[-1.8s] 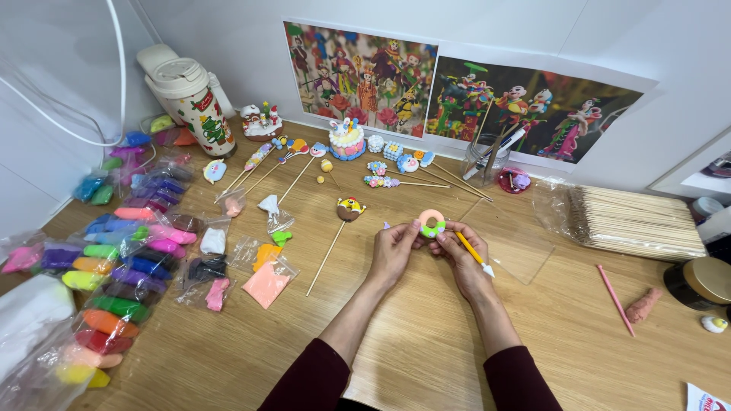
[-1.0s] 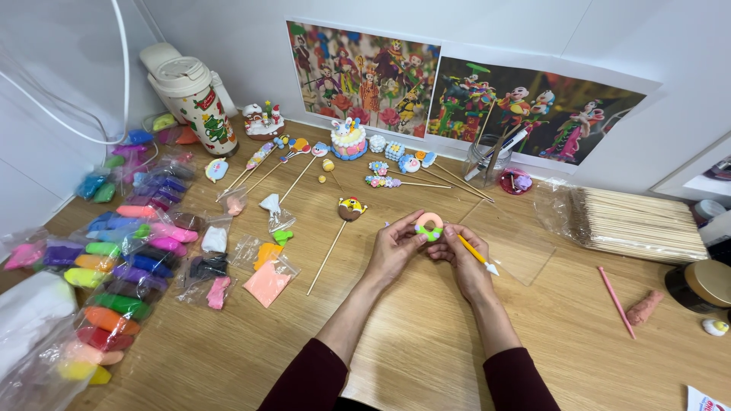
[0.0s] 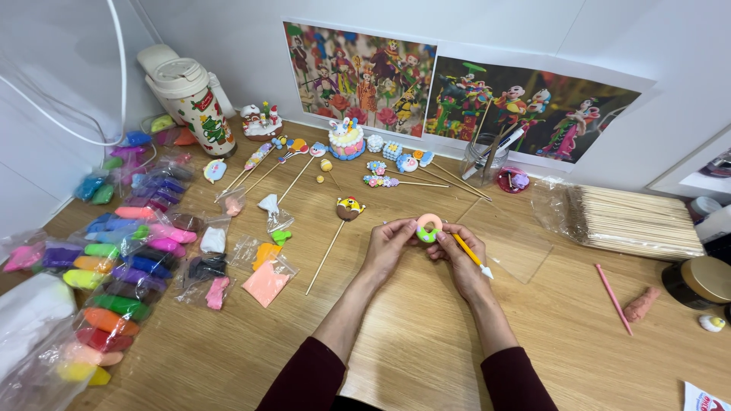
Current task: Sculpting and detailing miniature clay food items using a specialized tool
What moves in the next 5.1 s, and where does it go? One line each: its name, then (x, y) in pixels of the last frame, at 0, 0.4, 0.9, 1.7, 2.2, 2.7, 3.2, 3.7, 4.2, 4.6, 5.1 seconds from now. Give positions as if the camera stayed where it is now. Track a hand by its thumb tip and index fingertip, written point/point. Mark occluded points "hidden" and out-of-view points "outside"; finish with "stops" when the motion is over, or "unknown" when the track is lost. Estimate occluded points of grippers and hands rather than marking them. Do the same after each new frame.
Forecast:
pink and green clay donut: (428, 227) (428, 227) (423, 228) (416, 226) (415, 225) (412, 230) stops
yellow sculpting tool with white tips: (468, 251) (468, 252) (481, 251) (448, 246) (444, 248) (455, 249) (518, 245) (512, 239) stops
small lilac clay ball: hidden hidden hidden hidden hidden hidden hidden (357, 244) (366, 250) (374, 255) (382, 251)
left hand: (415, 224)/(419, 218) (419, 225)/(420, 214) (415, 225)/(416, 216) (422, 242)/(420, 209) (423, 242)/(419, 205) (378, 223)/(383, 214) (371, 226)/(371, 228) (364, 246)/(361, 239) (365, 258)/(365, 233) (297, 228)/(297, 212) (292, 234)/(288, 229)
right hand: (440, 234)/(438, 226) (439, 234)/(438, 225) (472, 231)/(472, 220) (435, 244)/(436, 217) (435, 245)/(431, 225) (452, 239)/(453, 221) (527, 255)/(531, 254) (508, 253)/(529, 262) (361, 275)/(359, 250) (379, 252)/(376, 251) (387, 250)/(379, 241)

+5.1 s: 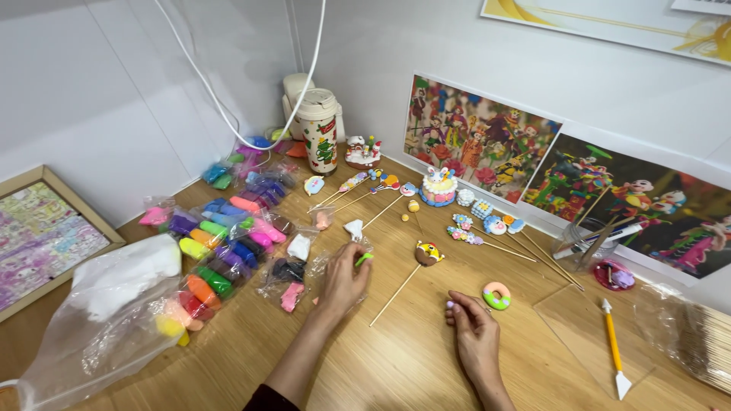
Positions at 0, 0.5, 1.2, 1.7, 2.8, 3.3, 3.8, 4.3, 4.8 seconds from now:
lime green clay lump: (363, 259) (391, 247) (391, 247) (391, 247) (391, 247) (391, 247) (391, 247) hidden hidden
small clear bag with a bit of green clay: hidden hidden hidden (258, 220) (434, 299) (448, 287) (457, 254) (442, 252) (425, 230)
left hand: (369, 261)/(366, 255) (369, 250)/(367, 237) (218, 252)/(211, 232) (268, 232)/(259, 213) (439, 281)/(433, 309) (453, 259)/(452, 284) (458, 246)/(453, 259) (446, 222)/(441, 247) (426, 214)/(417, 237)
right hand: (457, 305)/(449, 294) (455, 305)/(453, 300) (453, 303)/(453, 294) (447, 307)/(451, 294) (438, 297)/(441, 303) (453, 273)/(451, 275) (465, 253)/(466, 257) (442, 241)/(441, 249) (437, 226)/(436, 237)

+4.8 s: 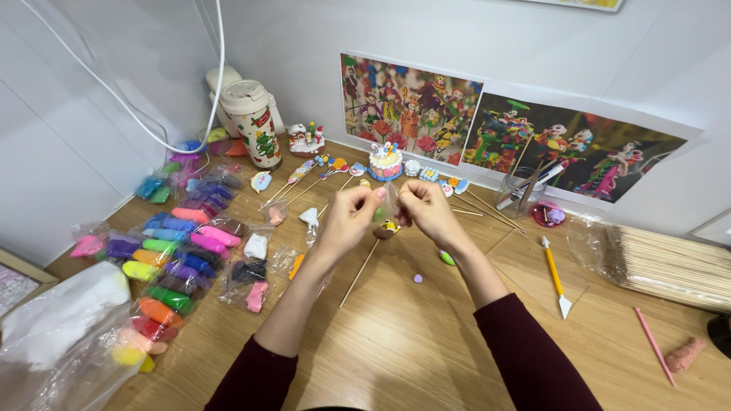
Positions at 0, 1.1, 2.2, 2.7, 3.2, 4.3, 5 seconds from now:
lime green clay lump: hidden hidden hidden (442, 180) (424, 182) (413, 205) (388, 225)
small clear bag with a bit of green clay: (385, 207) (324, 211) (403, 196) (407, 198) (413, 195) (412, 208) (384, 230)
left hand: (383, 191)/(378, 215) (341, 218)/(328, 186) (417, 211)/(409, 171) (422, 201)/(415, 168) (428, 202)/(420, 165) (414, 180)/(417, 181) (388, 197)/(390, 198)
right hand: (396, 200)/(397, 211) (354, 202)/(351, 202) (446, 135)/(455, 178) (422, 192)/(424, 183) (430, 182)/(421, 171) (419, 192)/(418, 185) (391, 204)/(400, 217)

